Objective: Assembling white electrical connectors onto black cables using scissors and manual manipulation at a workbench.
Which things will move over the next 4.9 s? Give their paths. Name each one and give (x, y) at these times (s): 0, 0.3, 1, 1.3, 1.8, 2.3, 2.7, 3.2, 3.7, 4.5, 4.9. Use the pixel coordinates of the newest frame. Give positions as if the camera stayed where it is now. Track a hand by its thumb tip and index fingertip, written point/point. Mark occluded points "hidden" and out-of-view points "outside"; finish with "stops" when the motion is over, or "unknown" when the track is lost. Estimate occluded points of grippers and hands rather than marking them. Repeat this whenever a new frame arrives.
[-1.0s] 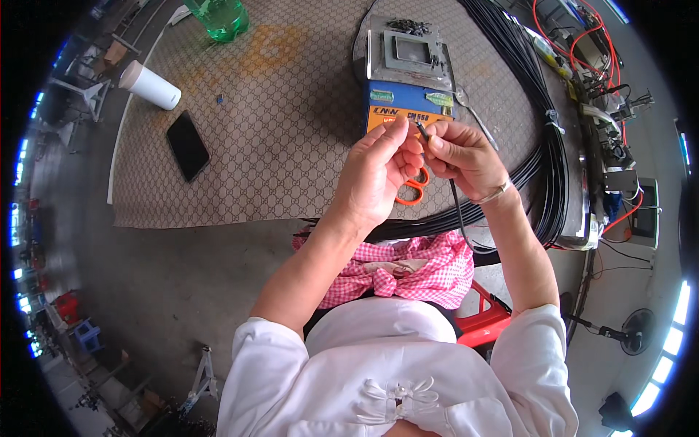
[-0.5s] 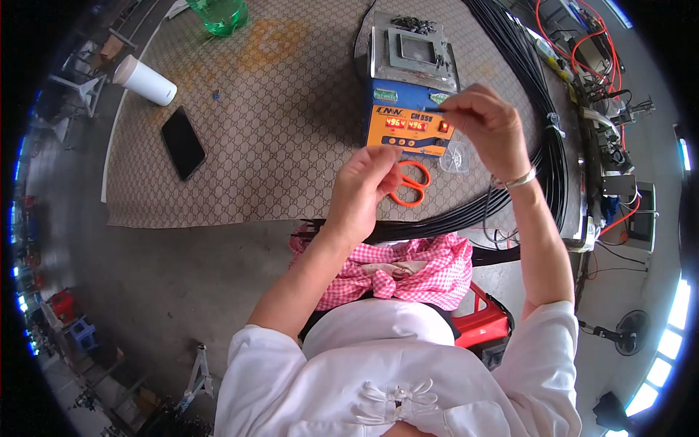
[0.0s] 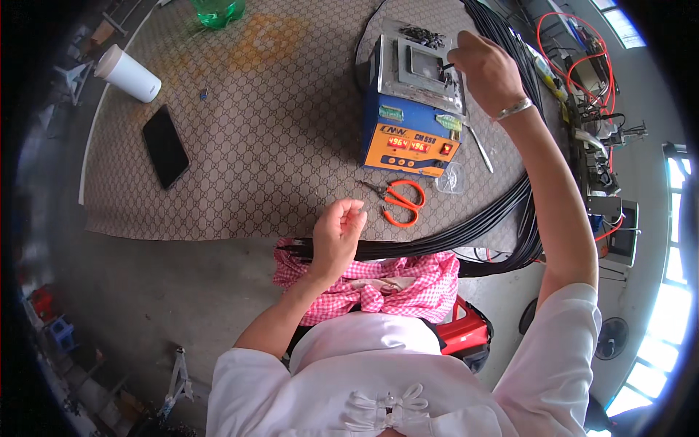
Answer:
black cable: (448, 67) (440, 68) (450, 66) (483, 196) (464, 240) (465, 260) (472, 268) (477, 272) (478, 276) (456, 279) (457, 282)
left hand: (363, 213)/(359, 205) (364, 215)/(360, 207) (363, 214)/(361, 206) (378, 204)/(380, 195) (424, 193)/(431, 186) (442, 199)/(452, 200) (451, 196)/(463, 206) (462, 197)/(472, 207) (474, 217)/(481, 213) (464, 222)/(469, 214) (465, 223)/(468, 213)
right hand: (461, 58)/(457, 57) (451, 60)/(446, 60) (466, 65)/(458, 60) (459, 135)/(458, 126) (453, 197)/(454, 187) (461, 214)/(455, 206) (467, 223)/(464, 213) (472, 225)/(473, 216) (480, 231)/(479, 222) (453, 240)/(461, 233) (457, 242)/(462, 235)

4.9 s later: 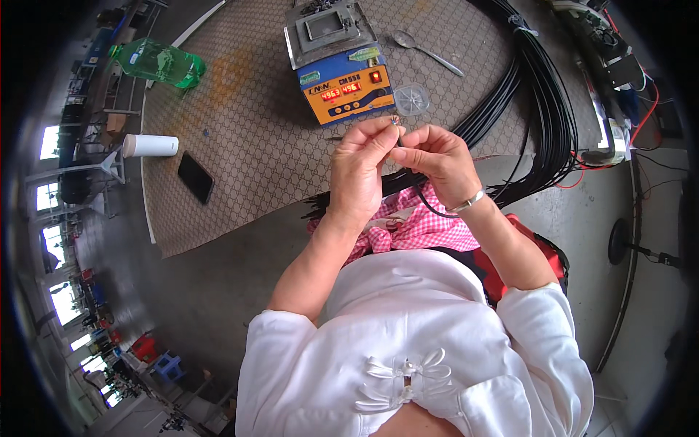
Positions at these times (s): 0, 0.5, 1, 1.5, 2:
black cable: (418, 192) (378, 199) (365, 209) (375, 209) (373, 212)
orange-handled scissors: (374, 145) (363, 139) (383, 152) (392, 172) (396, 172)
left hand: (389, 130)/(391, 120) (340, 156)/(347, 146) (324, 168)/(330, 164) (332, 166)/(338, 161) (333, 167)/(340, 161)
right hand: (398, 152)/(407, 144) (384, 149)/(377, 138) (370, 158)/(364, 144) (364, 176)/(358, 174) (368, 179)/(360, 171)

